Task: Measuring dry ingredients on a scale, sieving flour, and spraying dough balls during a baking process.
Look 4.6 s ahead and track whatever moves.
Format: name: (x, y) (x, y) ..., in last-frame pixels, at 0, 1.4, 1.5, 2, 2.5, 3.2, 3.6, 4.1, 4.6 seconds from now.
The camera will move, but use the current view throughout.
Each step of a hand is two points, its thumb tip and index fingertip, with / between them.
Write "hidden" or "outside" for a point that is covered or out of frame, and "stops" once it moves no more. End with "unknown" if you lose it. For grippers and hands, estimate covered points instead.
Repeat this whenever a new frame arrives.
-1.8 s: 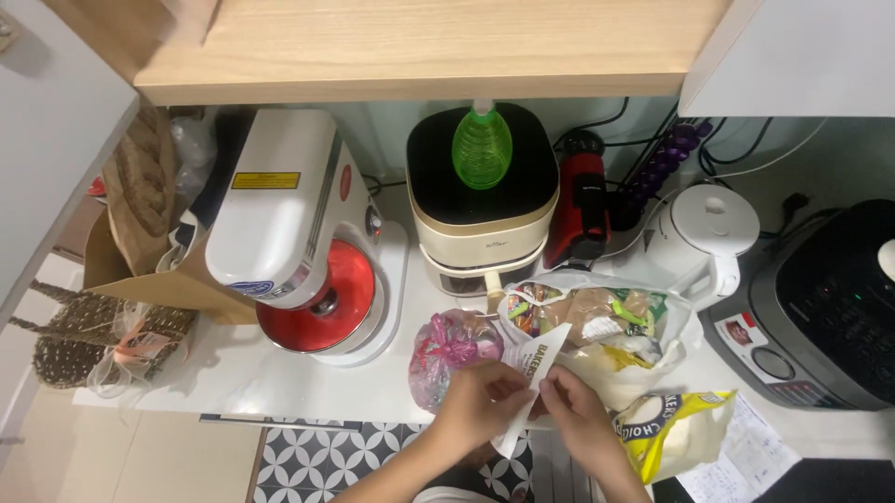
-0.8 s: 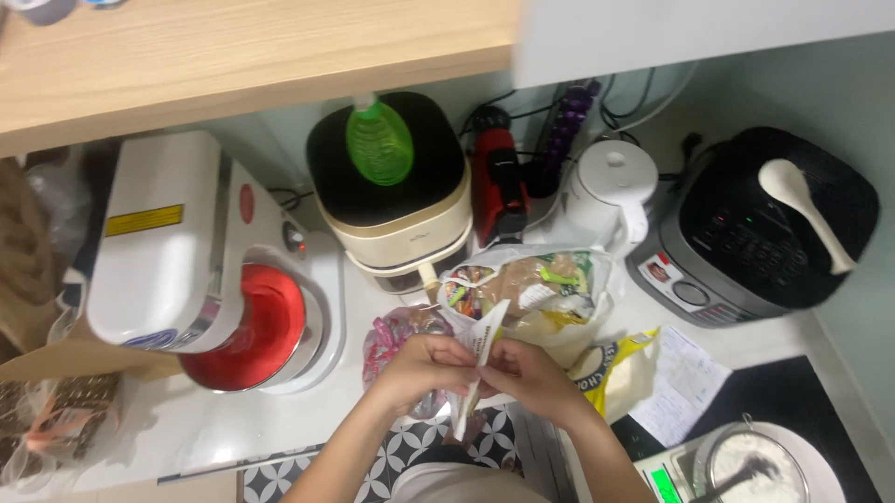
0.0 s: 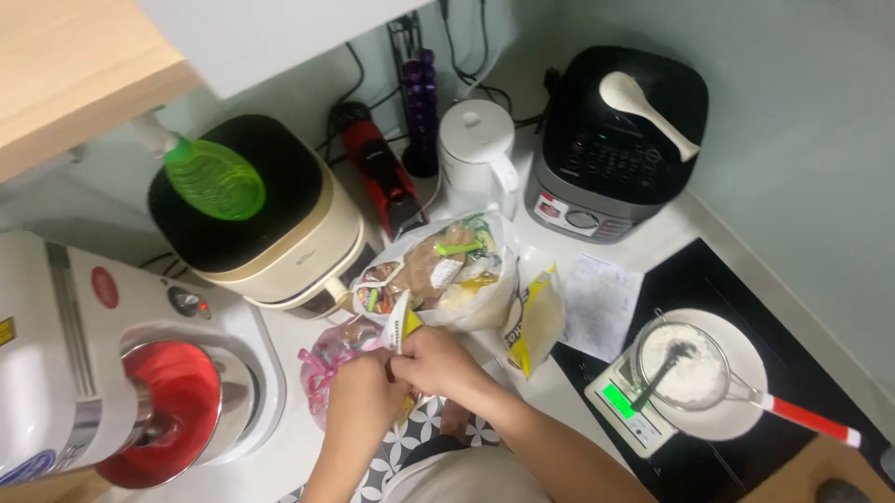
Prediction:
white and yellow Bakers' Choice flour bag with red label: (401, 349) (395, 365) (391, 368) (403, 377) (389, 368) (393, 389) (400, 406) (400, 377) (474, 334)
left hand: (400, 377)/(391, 369) (362, 378)/(366, 360) (369, 379)/(380, 357) (391, 393)/(387, 389) (375, 429)/(366, 425) (360, 402)/(346, 393) (347, 400)/(347, 371) (383, 339)/(377, 327) (416, 407)/(410, 415)
right hand: (398, 363)/(402, 377) (419, 349)/(427, 350) (410, 360)/(413, 356) (411, 432)/(420, 332) (403, 427)/(410, 332) (462, 412)/(441, 319) (452, 388)/(480, 365) (433, 367)/(422, 280) (480, 285)/(479, 275)

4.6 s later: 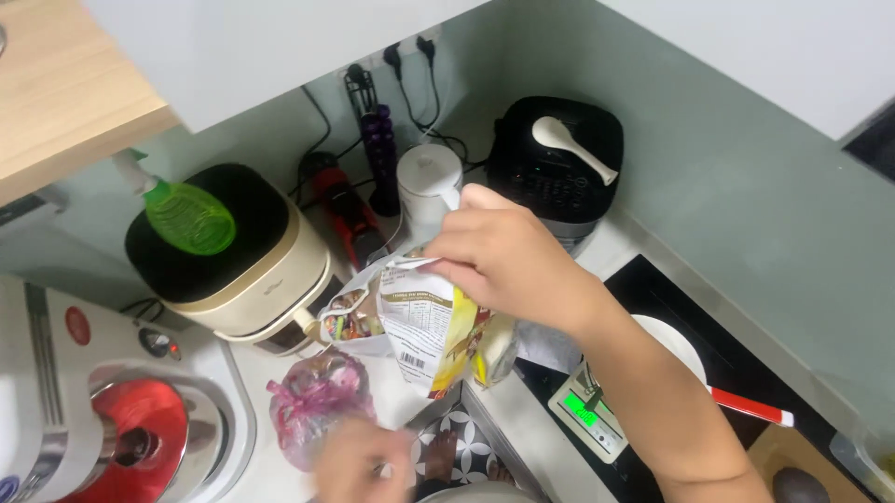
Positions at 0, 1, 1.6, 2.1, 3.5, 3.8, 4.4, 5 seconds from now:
white and yellow Bakers' Choice flour bag with red label: (429, 321) (404, 335) (410, 341) (428, 307) (461, 351) (464, 348) (470, 344) (474, 324)
left hand: (390, 406)/(384, 413) (465, 334)/(452, 310) (456, 327)/(442, 307) (406, 361)/(386, 317) (437, 386)/(395, 331) (480, 452)/(458, 381) (431, 361)/(426, 348) (464, 375)/(470, 359)
right hand: (432, 278)/(430, 270) (474, 287)/(468, 284) (488, 302)/(483, 301) (504, 293)/(497, 287) (491, 281)/(485, 272) (492, 277)/(486, 272) stops

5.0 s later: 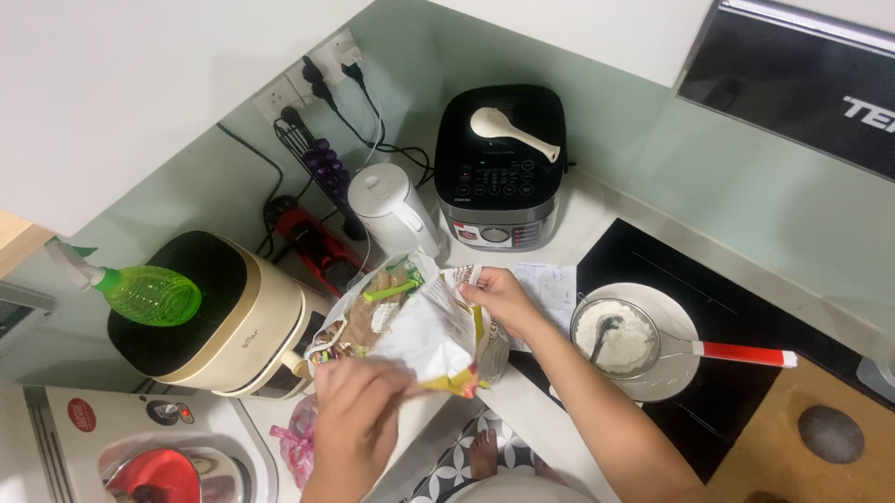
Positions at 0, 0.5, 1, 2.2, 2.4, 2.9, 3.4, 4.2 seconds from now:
white and yellow Bakers' Choice flour bag with red label: (431, 340) (431, 315) (438, 309) (434, 312) (435, 313) (451, 299) (446, 304) (432, 323)
left hand: (407, 393)/(405, 376) (384, 355)/(397, 331) (396, 345)/(409, 319) (415, 340)/(408, 319) (425, 335)/(417, 320) (447, 348)/(437, 310) (361, 333)/(374, 311) (349, 376)/(367, 344)
right hand: (461, 288)/(453, 284) (463, 285)/(456, 283) (465, 282)/(456, 285) (469, 284)/(460, 282) (467, 283)/(460, 283) (472, 280)/(465, 279) (479, 271)/(461, 274) (477, 286)/(473, 286)

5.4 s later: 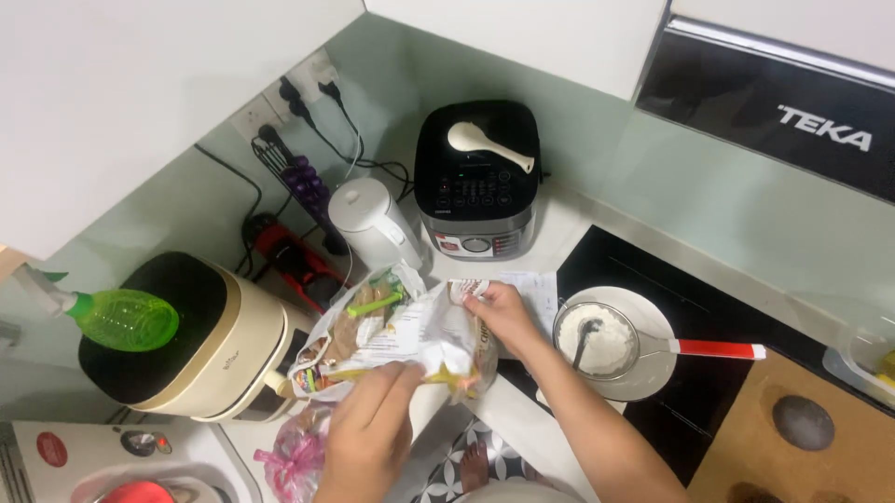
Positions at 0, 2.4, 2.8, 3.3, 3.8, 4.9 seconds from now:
white and yellow Bakers' Choice flour bag with red label: (420, 342) outside outside outside outside outside
left hand: (402, 415)/(424, 378) outside outside outside outside outside
right hand: (464, 304)/(458, 301) outside outside outside outside outside

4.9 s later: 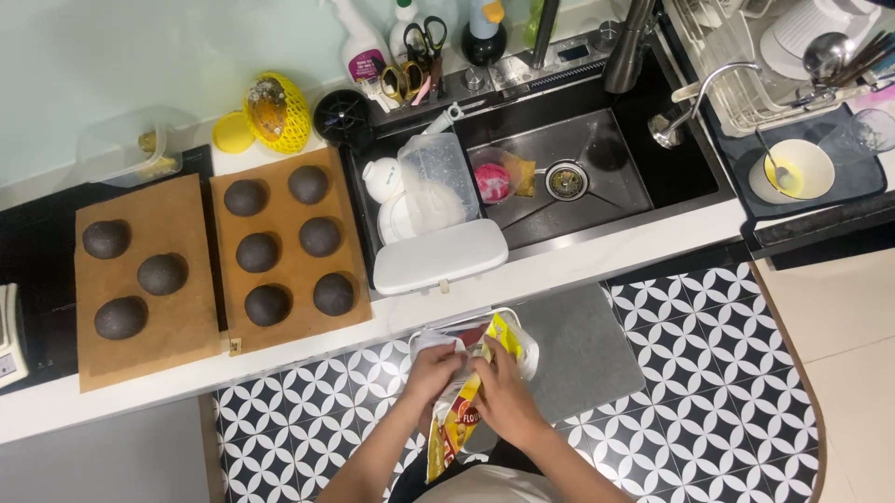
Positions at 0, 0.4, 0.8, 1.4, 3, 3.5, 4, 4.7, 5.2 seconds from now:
white and yellow Bakers' Choice flour bag with red label: (464, 395) (457, 401) (454, 387) (473, 349) hidden hidden hidden (449, 345) (449, 345)
small white lined trash bin: (473, 352) (471, 351) (461, 351) (455, 354) hidden hidden hidden (453, 352) (453, 352)
left hand: (458, 357)/(460, 349) (431, 380)/(433, 372) (421, 384)/(421, 372) (450, 411)/(445, 374) (232, 480)/(244, 474) outside outside outside outside
right hand: (473, 396)/(473, 365) (461, 391)/(461, 362) (449, 376)/(462, 341) (433, 375)/(440, 343) unknown

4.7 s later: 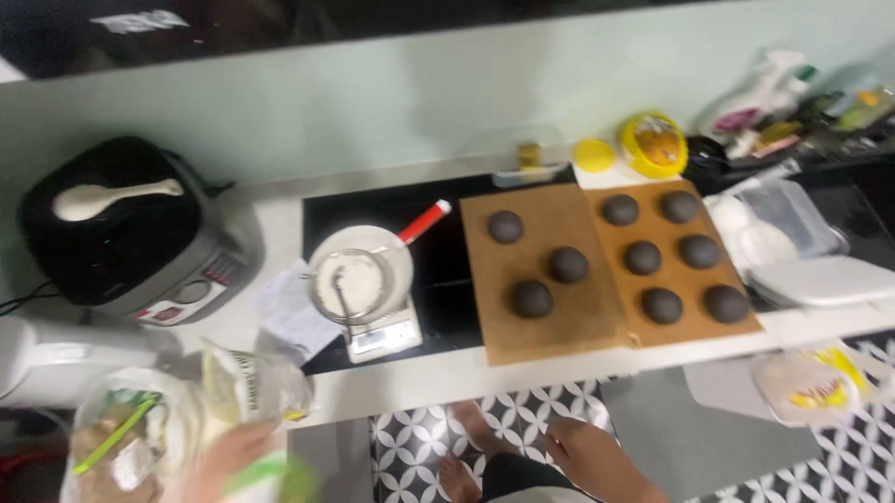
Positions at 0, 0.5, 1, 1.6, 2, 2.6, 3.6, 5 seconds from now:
green spray bottle: (280, 479) (498, 385) (495, 304) (534, 329) (630, 362) (691, 360) (655, 274) (527, 402)
left hand: (287, 398)/(285, 370) (517, 333)/(521, 322) (511, 261)/(511, 260) (555, 291)/(550, 283) (660, 321)/(657, 314) (726, 325)/(720, 314) (670, 233)/(664, 232) (527, 380)/(509, 383)
right hand: (546, 447)/(548, 442) (533, 413)/(533, 395) (660, 456)/(662, 451) (664, 300)/(677, 274) (745, 294)/(746, 284) (838, 294)/(840, 289) (747, 351)/(772, 350) unknown

